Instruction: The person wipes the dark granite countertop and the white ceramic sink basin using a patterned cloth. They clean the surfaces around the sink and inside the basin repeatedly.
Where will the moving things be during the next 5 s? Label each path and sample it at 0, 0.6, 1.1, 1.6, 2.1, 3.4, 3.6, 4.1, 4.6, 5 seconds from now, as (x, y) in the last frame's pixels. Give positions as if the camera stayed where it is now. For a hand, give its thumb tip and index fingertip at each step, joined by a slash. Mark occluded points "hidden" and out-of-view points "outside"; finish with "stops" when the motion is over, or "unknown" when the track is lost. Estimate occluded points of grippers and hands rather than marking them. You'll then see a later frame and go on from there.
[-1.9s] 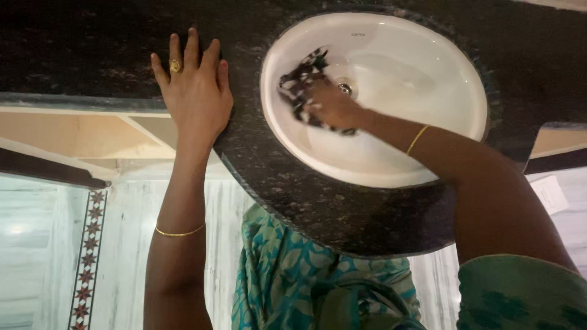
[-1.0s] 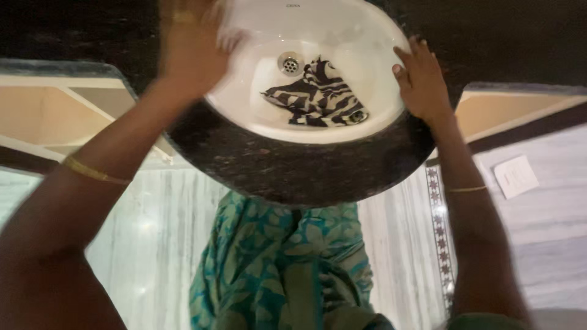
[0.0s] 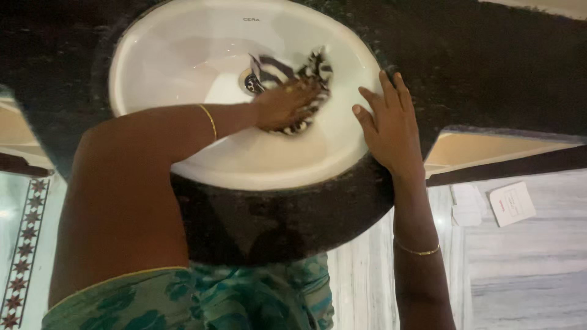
black and white patterned cloth: (293, 90) (302, 151) (187, 111) (226, 78) (303, 116) (221, 113) (218, 80) (305, 113) (216, 92) (292, 108)
left hand: (310, 117)/(322, 92) (321, 165)/(332, 138) (213, 137)/(217, 120) (247, 101)/(247, 69) (315, 130)/(334, 104) (236, 141)/(249, 124) (250, 107)/(249, 70) (314, 130)/(324, 110) (246, 112)/(246, 78) (314, 124)/(318, 103)

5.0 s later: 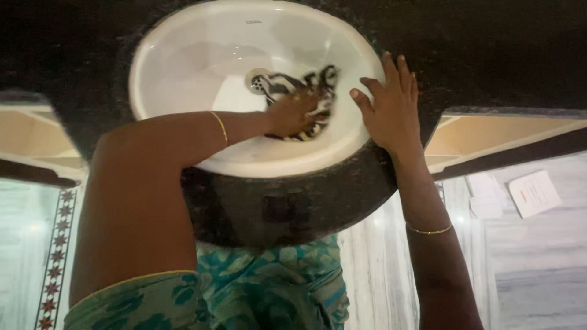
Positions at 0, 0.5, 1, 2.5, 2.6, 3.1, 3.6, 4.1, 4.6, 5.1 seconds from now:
black and white patterned cloth: (299, 105) (217, 98) (302, 109) (278, 113) (278, 113) (234, 104) (266, 83) (239, 100) (231, 107) (258, 83)
left hand: (321, 119)/(324, 99) (247, 118)/(244, 95) (310, 122)/(326, 102) (236, 29)/outside (219, 25)/outside (219, 44)/outside (222, 43)/outside (224, 42)/outside stops
right hand: (353, 91)/(365, 83) (355, 91)/(365, 83) (356, 93)/(367, 87) (345, 97)/(356, 77) (338, 104)/(349, 79) (208, 124)/(201, 110) (244, 108)/(234, 81) (221, 121)/(201, 89) (230, 134)/(213, 114) (239, 109)/(238, 86)

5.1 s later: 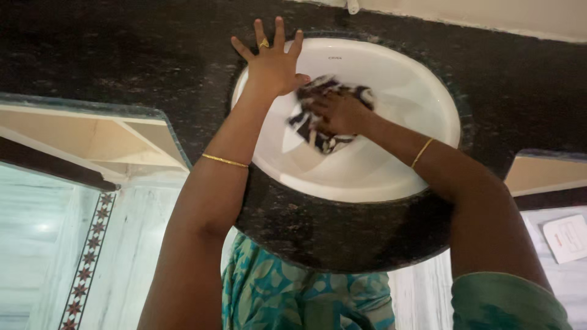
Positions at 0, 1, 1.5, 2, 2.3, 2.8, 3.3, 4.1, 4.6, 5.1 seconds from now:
black and white patterned cloth: (328, 113) (302, 121) (309, 119) (335, 105) (304, 121) (327, 103) (297, 128) (288, 130) (305, 107) (315, 36)
left hand: (307, 78)/(299, 30) (307, 81)/(299, 33) (307, 82)/(299, 36) (307, 80)/(300, 34) (307, 82)/(300, 34) (307, 85)/(300, 37) (306, 83)/(299, 36) (304, 80)/(298, 36) (302, 78)/(296, 34) (283, 50)/(275, 13)
right hand: (312, 137)/(309, 115) (303, 120)/(309, 98) (314, 114)/(309, 83) (319, 119)/(312, 104) (315, 148)/(300, 131) (323, 126)/(311, 112) (297, 150)/(287, 139) (307, 139)/(289, 114) (315, 125)/(292, 112) (288, 76)/(284, 43)

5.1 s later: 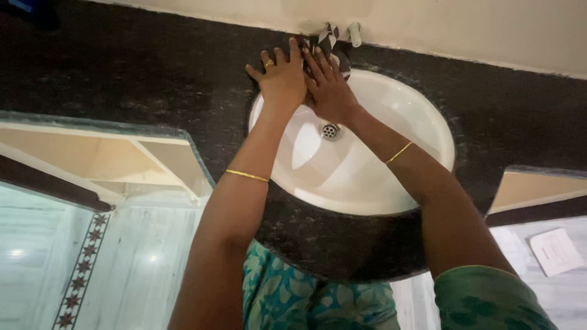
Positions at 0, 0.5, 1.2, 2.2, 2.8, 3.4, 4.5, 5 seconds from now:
black and white patterned cloth: (325, 59) (314, 103) (297, 143) (299, 161) (365, 172) (362, 153) (367, 123) (313, 147)
left hand: (294, 71)/(288, 38) (295, 78)/(291, 43) (302, 79)/(296, 46) (303, 83)/(296, 49) (310, 82)/(303, 48) (309, 79)/(298, 47) (374, 143)/(369, 128) (321, 170)/(318, 151)
right hand: (299, 95)/(296, 64) (323, 125)/(304, 113) (304, 155)/(288, 144) (301, 184)/(286, 169) (371, 175)/(361, 147) (404, 78)/(405, 63) (419, 89)/(417, 82) (417, 87)/(416, 80)

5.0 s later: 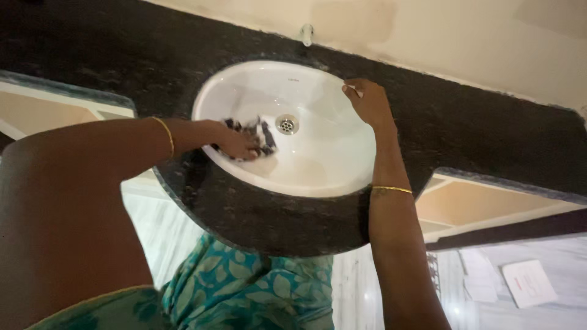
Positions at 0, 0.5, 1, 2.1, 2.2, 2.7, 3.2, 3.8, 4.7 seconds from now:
black and white patterned cloth: (248, 138) (232, 82) (270, 44) (329, 68) (308, 56) (186, 75) (224, 167) (211, 181) (232, 181)
left hand: (256, 161)/(261, 145) (233, 100)/(244, 88) (289, 73)/(293, 42) (335, 92)/(348, 68) (312, 85)/(325, 59) (203, 86)/(202, 59) (247, 164)/(238, 164) (221, 55)/(209, 34) (209, 54)/(190, 34)
right hand: (344, 88)/(347, 83) (345, 83)/(347, 80) (348, 82)/(351, 76) (375, 62)/(378, 63) (371, 61)/(372, 62) (358, 63)/(359, 63) (314, 83)/(314, 78) (194, 190)/(204, 152) (213, 190)/(230, 171)

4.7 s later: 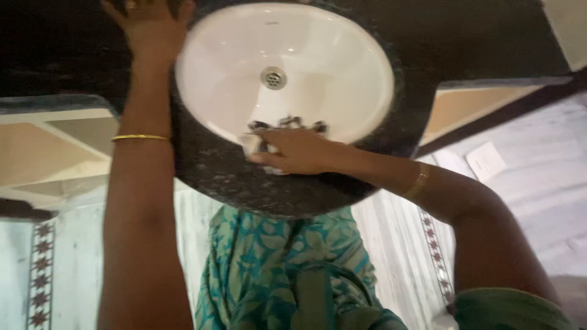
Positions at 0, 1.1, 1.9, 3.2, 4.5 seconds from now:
black and white patterned cloth: (280, 144) (402, 34) (306, 157) (145, 11) (132, 68)
left hand: outside (194, 11)/outside (209, 19)/outside (188, 24)/outside (161, 67)/(138, 40)
right hand: (259, 159)/(259, 136) (373, 47)/(381, 17) (277, 202)/(270, 155) (275, 90)/(267, 71) (278, 85)/(275, 66)

